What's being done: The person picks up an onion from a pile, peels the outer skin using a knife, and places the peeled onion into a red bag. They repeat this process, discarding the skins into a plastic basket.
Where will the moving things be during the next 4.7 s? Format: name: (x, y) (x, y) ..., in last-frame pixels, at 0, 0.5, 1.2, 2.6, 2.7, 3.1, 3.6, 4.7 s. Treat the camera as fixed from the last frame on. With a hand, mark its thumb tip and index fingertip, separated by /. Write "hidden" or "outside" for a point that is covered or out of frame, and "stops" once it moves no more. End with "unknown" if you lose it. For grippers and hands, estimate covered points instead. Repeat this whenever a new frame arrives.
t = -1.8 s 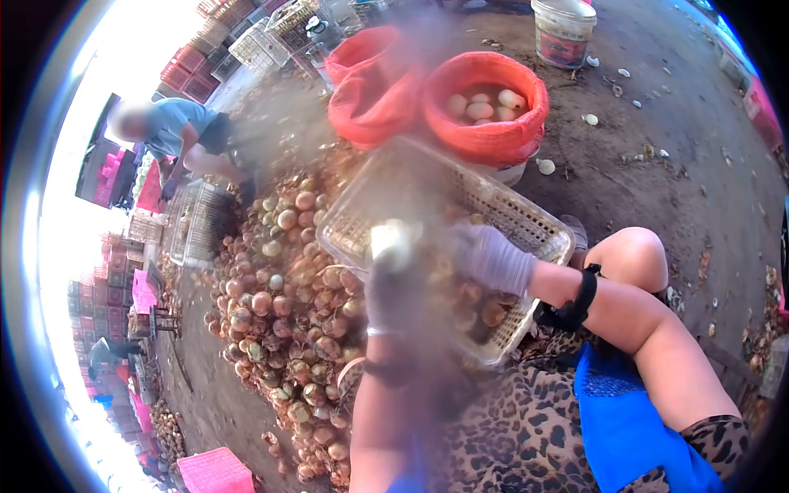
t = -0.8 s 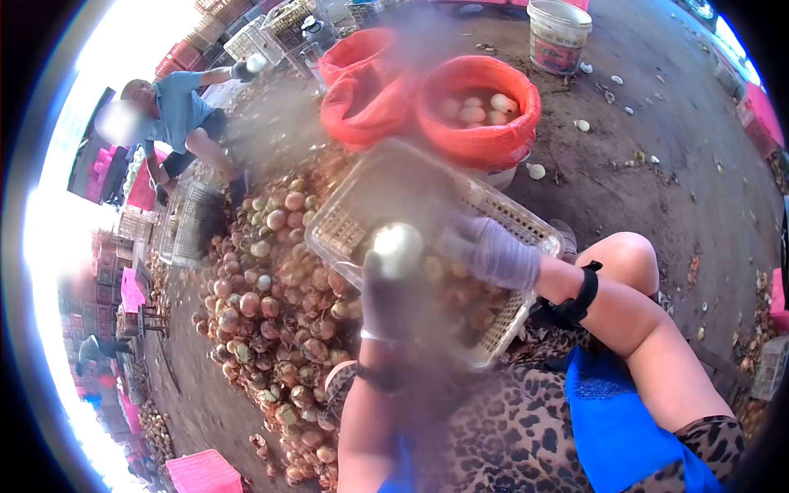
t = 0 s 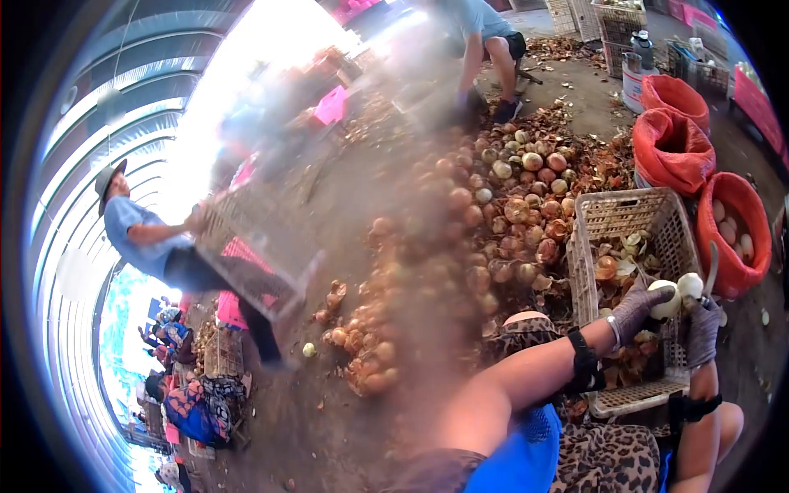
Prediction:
curved knife: (711, 274) hidden hidden (691, 285) (686, 284) (669, 288) (658, 245) (681, 307)
peeled white onion: (663, 298) (664, 299) (684, 315) hidden hidden hidden hidden hidden
onion: hidden hidden hidden hidden hidden hidden (597, 239) (658, 257)
left hand: (673, 291)/(666, 286) (668, 309)/(671, 305) (681, 337)/(693, 295) (486, 262)/(485, 261) (512, 271)/(505, 263) (529, 282)/(527, 282) (599, 218)/(605, 244) (657, 251)/(658, 242)
right hand: (690, 298)/(688, 290) (677, 312)/(675, 298) (702, 297)/(699, 299) (685, 304)/(680, 305) (678, 304)/(675, 305) (659, 309)/(660, 307) (652, 279)/(649, 257) (676, 315)/(680, 314)

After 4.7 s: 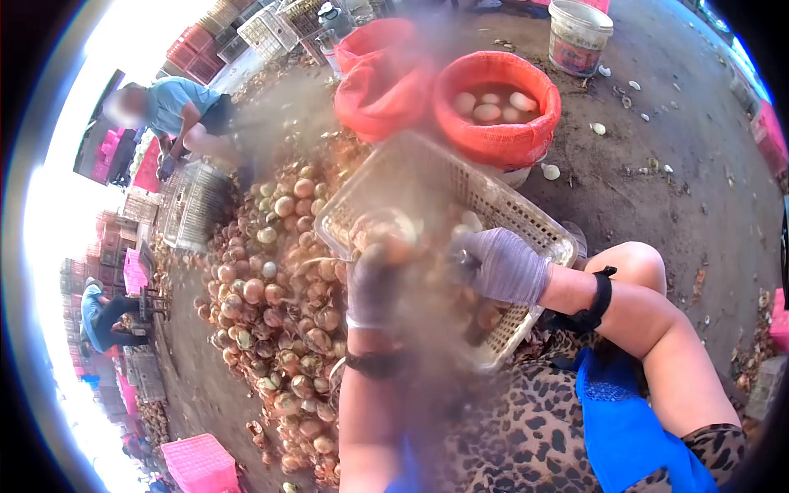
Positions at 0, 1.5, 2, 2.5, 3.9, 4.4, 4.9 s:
curved knife: (451, 254) (434, 268) (440, 260) hidden (462, 243) (436, 271) (474, 222)
onion: (383, 237) (394, 280) (381, 274) (417, 307) (427, 253) (424, 255) (412, 276)
left hand: (368, 241)/(380, 217) (354, 269)/(403, 253) (358, 272)/(404, 263) (382, 292)/(421, 289) (403, 249)/(438, 238) (444, 273)/(436, 243) (403, 304)/(426, 249)
right hand: (449, 269)/(460, 257) (476, 258)/(475, 251) (436, 273)/(431, 254) (445, 242)/(441, 229) (460, 256)/(448, 223) (461, 254)/(455, 242) (473, 252)/(469, 237)

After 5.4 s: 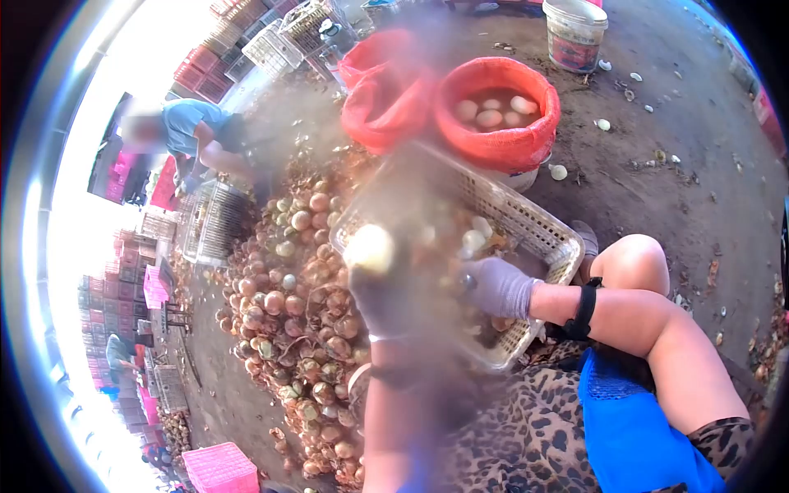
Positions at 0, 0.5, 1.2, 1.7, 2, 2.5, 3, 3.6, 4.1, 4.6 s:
curved knife: (456, 279) (464, 247) (475, 197) (469, 209) (477, 222) (485, 224) (474, 231) hidden hidden hidden
onion: (370, 250) (393, 243) (454, 233) (456, 247) (465, 263) (462, 245) (444, 254) (442, 286) (449, 281) (495, 115)
left hand: (350, 271)/(388, 230) (363, 270)/(401, 225) (482, 246)/(441, 217) (461, 272)/(434, 232) (435, 265)/(433, 256) (439, 271)/(433, 246) (454, 267)/(448, 236) (435, 312)/(448, 252) (475, 304)/(441, 258) (455, 135)/(453, 123)
right hand: (465, 293)/(463, 285) (444, 275)/(439, 257) (462, 229)/(462, 212) (468, 244)/(458, 237) (474, 259)/(459, 245) (483, 255)/(468, 218) (473, 264)/(455, 227) (491, 240)/(487, 234) (494, 267)/(490, 245) (526, 276)/(520, 253)

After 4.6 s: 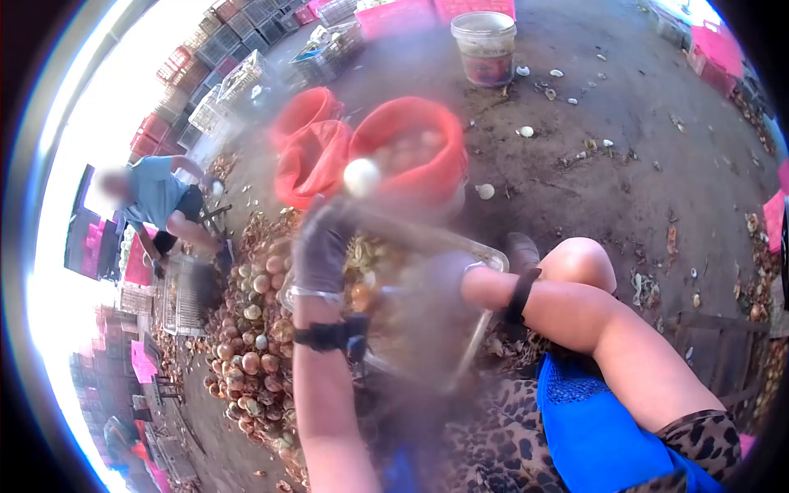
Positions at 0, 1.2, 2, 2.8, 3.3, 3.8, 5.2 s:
curved knife: hidden (375, 325) hidden (366, 309) (342, 313) (351, 321) (359, 256)
onion: hidden hidden (340, 297) (311, 309) (310, 324) (321, 340) (316, 318)
left hand: (327, 207)/(330, 195) (288, 390)/(297, 385) (301, 335)/(294, 314) (302, 319)/(309, 294) (278, 333)/(312, 305) (327, 338)/(318, 323) (301, 334)/(309, 295)
right hand: (442, 304)/(435, 284) (386, 331)/(381, 321) (351, 318)/(338, 306) (386, 323)/(373, 312) (374, 314)/(379, 306) (372, 311)/(380, 308) (364, 281)/(363, 276)

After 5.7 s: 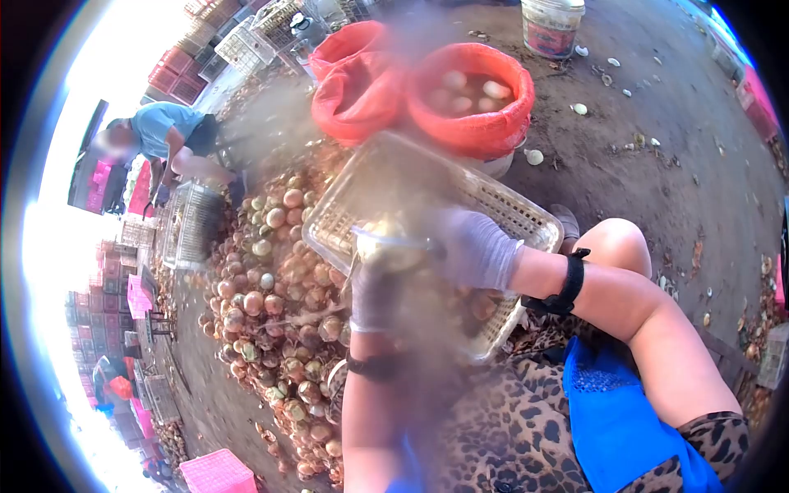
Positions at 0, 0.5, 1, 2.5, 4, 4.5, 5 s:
curved knife: (397, 240) (437, 237) (439, 222) (443, 190) hidden (460, 177) (451, 221)
onion: (387, 244) (400, 258) (352, 250) (402, 218) (414, 228) (413, 245) (411, 232)
left hand: (405, 247)/(410, 240) (389, 259)/(394, 234) (365, 271)/(353, 223) (409, 242)/(407, 210) (393, 237)/(420, 214) (426, 258)/(398, 208) (419, 241)/(400, 215)
right hand: (425, 262)/(414, 217) (454, 250)/(438, 236) (441, 242)/(436, 231) (431, 211)/(430, 206) (449, 208)/(442, 177) (461, 198)/(466, 183) (436, 240)/(423, 223)

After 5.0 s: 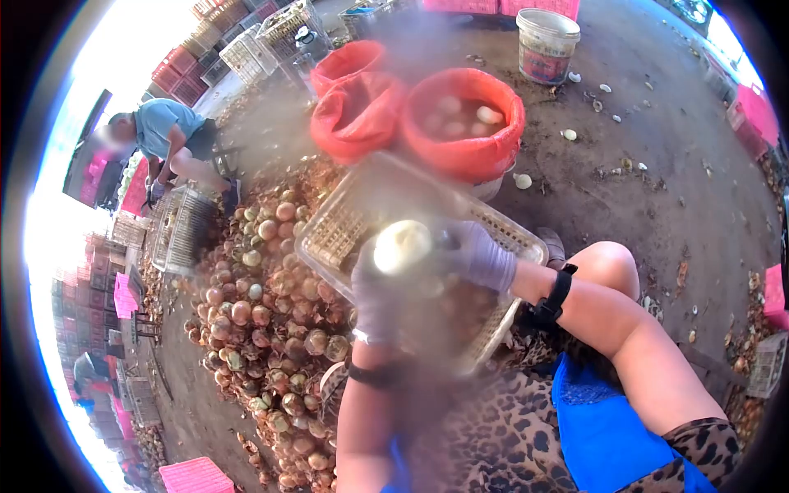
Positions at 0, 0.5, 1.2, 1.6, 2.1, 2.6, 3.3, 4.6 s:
curved knife: (441, 239) hidden hidden (432, 296) (419, 292) (347, 262) (420, 271) (396, 260)
onion: (403, 248) (411, 266) (453, 110) hidden hidden hidden hidden hidden
onion: hidden hidden hidden hidden hidden (296, 306) (343, 257) (350, 269)
left hand: (411, 257)/(393, 232) (420, 282)/(408, 253) (340, 173)/(350, 154) (283, 355)/(283, 354) (318, 334)/(304, 335) (273, 319)/(296, 289) (324, 287)/(340, 237) (308, 274)/(340, 241)
right hand: (427, 256)/(415, 240) (459, 258)/(458, 247) (481, 266)/(475, 259) (453, 299)/(450, 285) (431, 298)/(424, 283) (362, 296)/(355, 283) (420, 285)/(419, 269) (428, 281)/(433, 268)

